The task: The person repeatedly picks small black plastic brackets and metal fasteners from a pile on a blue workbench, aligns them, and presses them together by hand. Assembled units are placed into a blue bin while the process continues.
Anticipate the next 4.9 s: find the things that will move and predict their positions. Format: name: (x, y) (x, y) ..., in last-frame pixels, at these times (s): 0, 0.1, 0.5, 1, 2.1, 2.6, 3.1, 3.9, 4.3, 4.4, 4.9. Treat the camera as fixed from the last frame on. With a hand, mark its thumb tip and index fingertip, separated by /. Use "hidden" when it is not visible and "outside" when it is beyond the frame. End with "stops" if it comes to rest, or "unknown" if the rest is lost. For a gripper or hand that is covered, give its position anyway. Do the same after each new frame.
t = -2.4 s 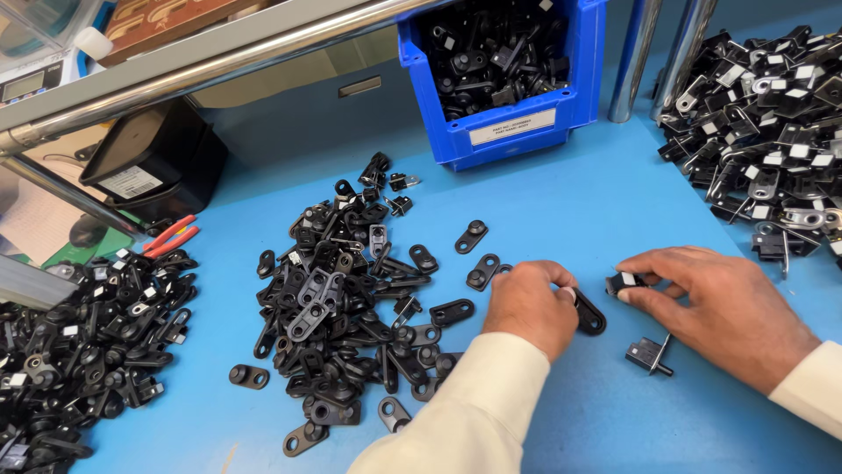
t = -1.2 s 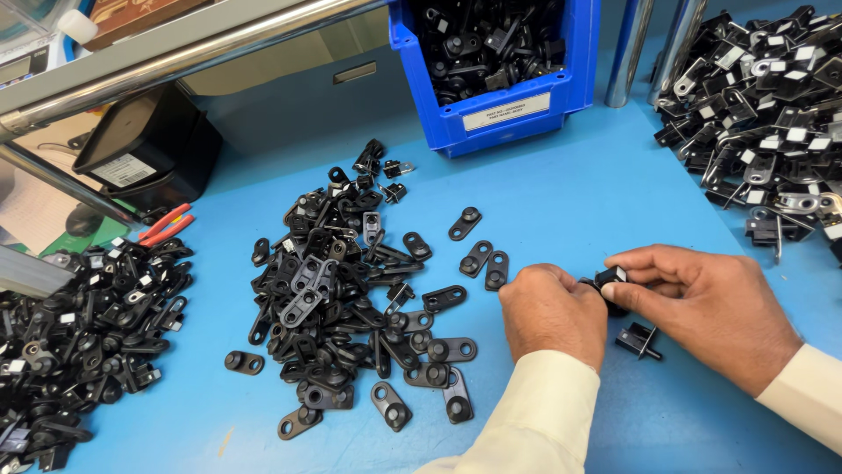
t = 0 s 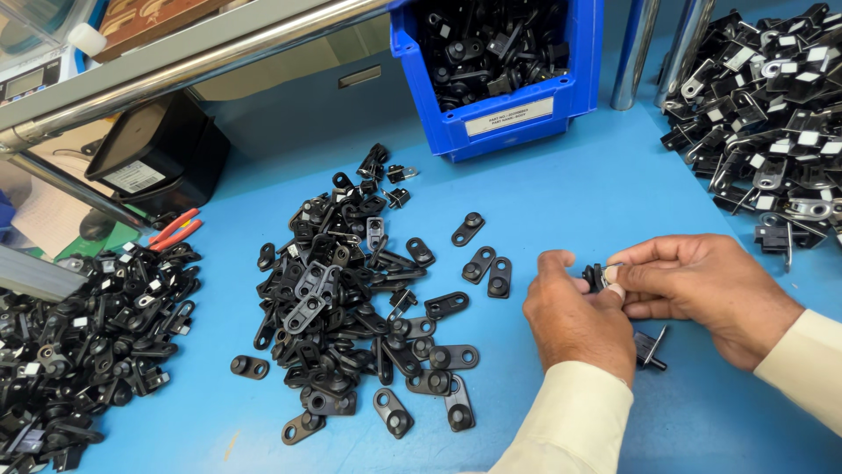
black oval plastic cover: (592, 278) (591, 276) (596, 268) (596, 273) (574, 279) (568, 267) (555, 270) (580, 286) (574, 278) (577, 273) (587, 277)
metal bracket with black block: (608, 278) (607, 276) (602, 272) (600, 277) (580, 283) (570, 269) (555, 273) (582, 285) (578, 276) (581, 271) (587, 281)
left hand: (608, 290)/(574, 258) (606, 299)/(577, 277) (609, 295)/(587, 276) (611, 287)/(582, 259) (583, 300)/(562, 265) (575, 290)/(557, 257) (567, 272)/(539, 261) (596, 285)/(568, 265) (583, 269)/(571, 264) (580, 267)/(568, 261) (604, 275)/(579, 265)
right hand: (621, 268)/(617, 275) (622, 266)/(617, 276) (613, 266)/(608, 269) (617, 268)/(617, 298) (614, 285)/(610, 285) (596, 282)/(591, 298) (601, 295)/(589, 271) (606, 276)/(599, 280) (633, 255)/(617, 262) (626, 274)/(610, 274) (627, 268)/(618, 276)

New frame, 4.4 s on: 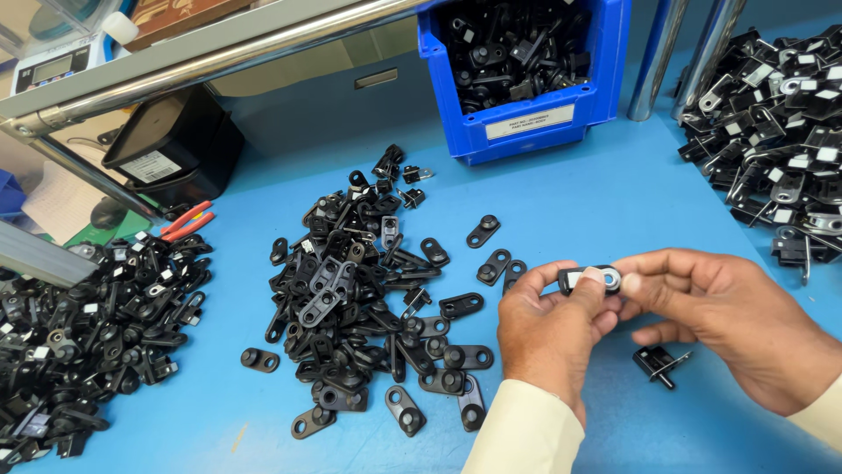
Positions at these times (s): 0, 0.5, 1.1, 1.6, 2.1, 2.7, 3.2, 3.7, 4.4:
black oval plastic cover: (588, 280) (598, 285) (578, 260) (599, 268) (613, 272) (630, 286) (611, 269) hidden hidden
metal bracket with black block: (592, 279) (598, 289) (583, 256) (605, 268) (619, 271) (625, 277) (605, 274) hidden hidden
left hand: (593, 274)/(580, 269) (618, 283)/(591, 273) (581, 257)/(571, 263) (614, 266)/(586, 264) (608, 267)/(603, 272) (639, 302)/(613, 278) (618, 334)/(585, 307) (499, 317)/(493, 299) (520, 308)/(519, 267)
right hand: (637, 284)/(620, 284) (638, 278)/(628, 286) (649, 246)/(623, 259) (640, 257)/(620, 268) (636, 272)/(630, 284) (664, 263)/(651, 275) (615, 243)/(611, 246) (635, 237)/(625, 234) (692, 387)/(688, 372)

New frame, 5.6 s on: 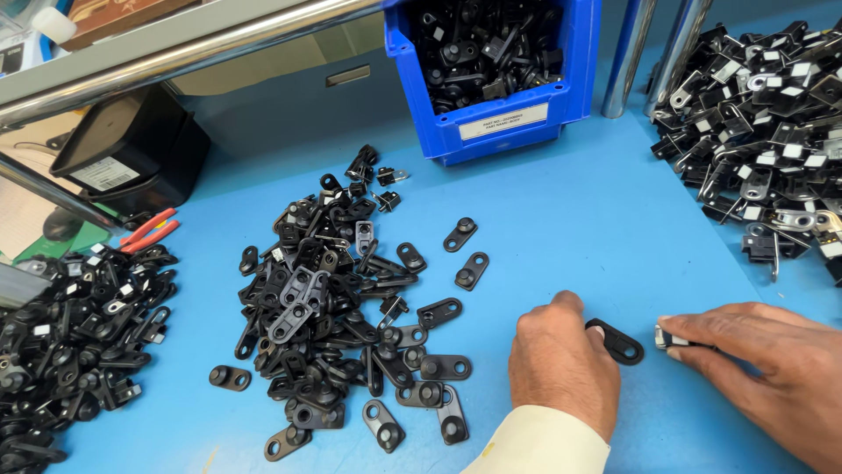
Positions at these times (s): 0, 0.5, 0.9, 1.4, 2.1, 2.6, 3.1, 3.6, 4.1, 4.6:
black oval plastic cover: (614, 342) (638, 346) (626, 337) (625, 331) (624, 324) (619, 316) (612, 323) (625, 337) (618, 332) (623, 329)
metal bracket with black block: (672, 337) (667, 333) (648, 330) (642, 341) (643, 331) (640, 322) (630, 330) (643, 343) (637, 339) (637, 333)
left hand: (591, 333)/(578, 331) (612, 329)/(608, 336) (614, 331)/(606, 337) (621, 350)/(612, 336) (635, 327)/(613, 313) (610, 325)/(589, 298) (626, 335)/(592, 307) (633, 357)/(611, 321) (629, 348)/(613, 304) (634, 343)/(612, 309)
right hand: (675, 352)/(667, 322) (668, 351)/(669, 317) (652, 347)/(658, 316) (646, 359)/(639, 328) (655, 326)/(642, 316) (640, 322)/(636, 309) (654, 318)/(647, 324) (649, 325)/(642, 341) (655, 342)/(640, 329) (657, 341)/(646, 340)

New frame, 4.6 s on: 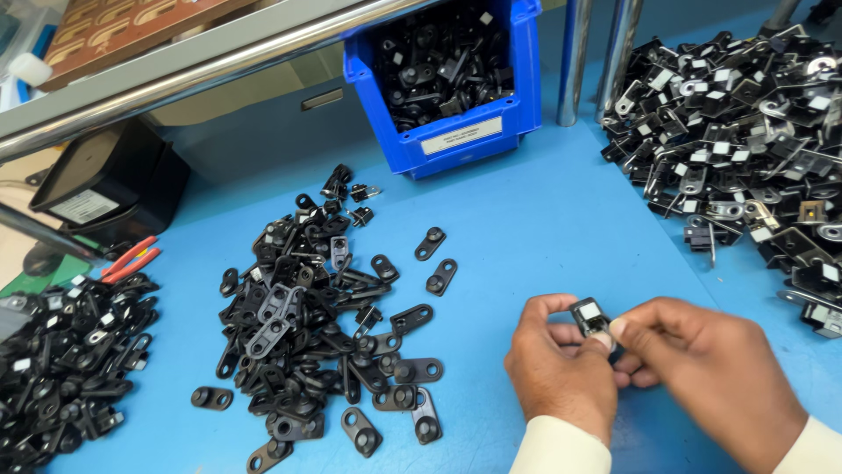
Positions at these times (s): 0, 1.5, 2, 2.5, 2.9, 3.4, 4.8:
black oval plastic cover: (592, 323) (611, 315) (613, 307) (604, 298) (616, 301) (602, 300) (609, 310)
metal bracket with black block: (595, 323) (613, 318) (620, 306) (612, 298) (623, 298) (610, 298) (608, 303)
left hand: (603, 335)/(581, 304) (632, 315)/(597, 308) (617, 296)/(598, 305) (615, 288)/(583, 281) (622, 290)/(600, 293) (609, 287)/(585, 292) (574, 287)/(596, 304)
right hand: (628, 333)/(620, 333) (640, 312)/(637, 321) (653, 304)/(633, 314) (639, 298)/(628, 306) (642, 303)/(632, 306) (637, 305)/(628, 310) (642, 292)/(628, 297)

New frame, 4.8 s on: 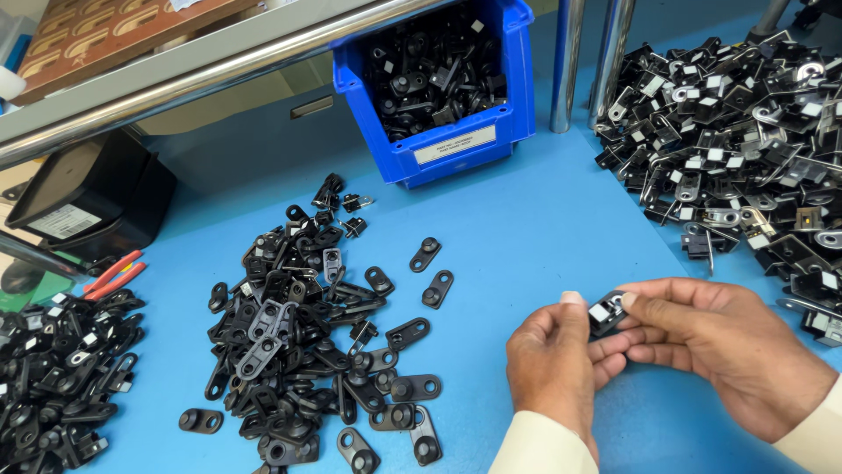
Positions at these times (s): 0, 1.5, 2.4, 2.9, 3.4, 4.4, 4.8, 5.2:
metal bracket with black block: (606, 311) (447, 75) stops
black oval plastic cover: (437, 288) (455, 282) (609, 350) (614, 363) (614, 368) (625, 338) (628, 330) (631, 322)
metal bracket with black block: (699, 244) (699, 244) (714, 232) (664, 285) (664, 285) (642, 331) (639, 339) (647, 318)
left hand: (572, 296)/(594, 311) (456, 300)/(449, 285) (596, 341)/(586, 338) (592, 343)/(589, 354) (589, 347)/(582, 355) (619, 343)/(604, 355) (619, 348)/(602, 342) (623, 340)/(615, 333)
right hand: (639, 298)/(625, 303) (551, 286)/(547, 287) (737, 241)/(734, 223) (660, 311)/(676, 271) (668, 302)/(670, 264) (649, 349)/(646, 315) (640, 353)/(630, 323) (647, 328)/(637, 306)

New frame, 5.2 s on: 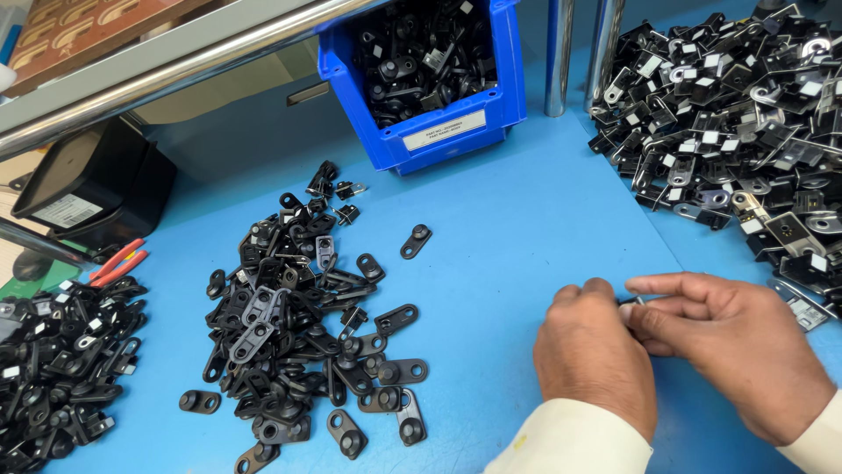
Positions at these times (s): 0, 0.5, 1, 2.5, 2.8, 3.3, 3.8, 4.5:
black oval plastic cover: (624, 308) (613, 322) hidden (587, 306) (598, 302) (595, 298) (607, 305) (620, 290)
metal bracket with black block: (635, 304) (624, 318) hidden (591, 306) (602, 301) (595, 294) (611, 309) (628, 290)
left hand: (615, 326)/(607, 319) (612, 324)/(585, 307) (620, 345)/(585, 300) (600, 316)/(578, 288) (611, 313)/(588, 282) (610, 295)/(573, 285) (608, 296)/(592, 283) (604, 288)/(600, 298)
right hand: (642, 314)/(633, 292) (633, 305)/(624, 296) (624, 306)/(627, 291) (635, 337)/(620, 322) (633, 319)/(628, 334) (634, 315)/(624, 320) (630, 310)/(631, 321) (647, 296)/(632, 308)

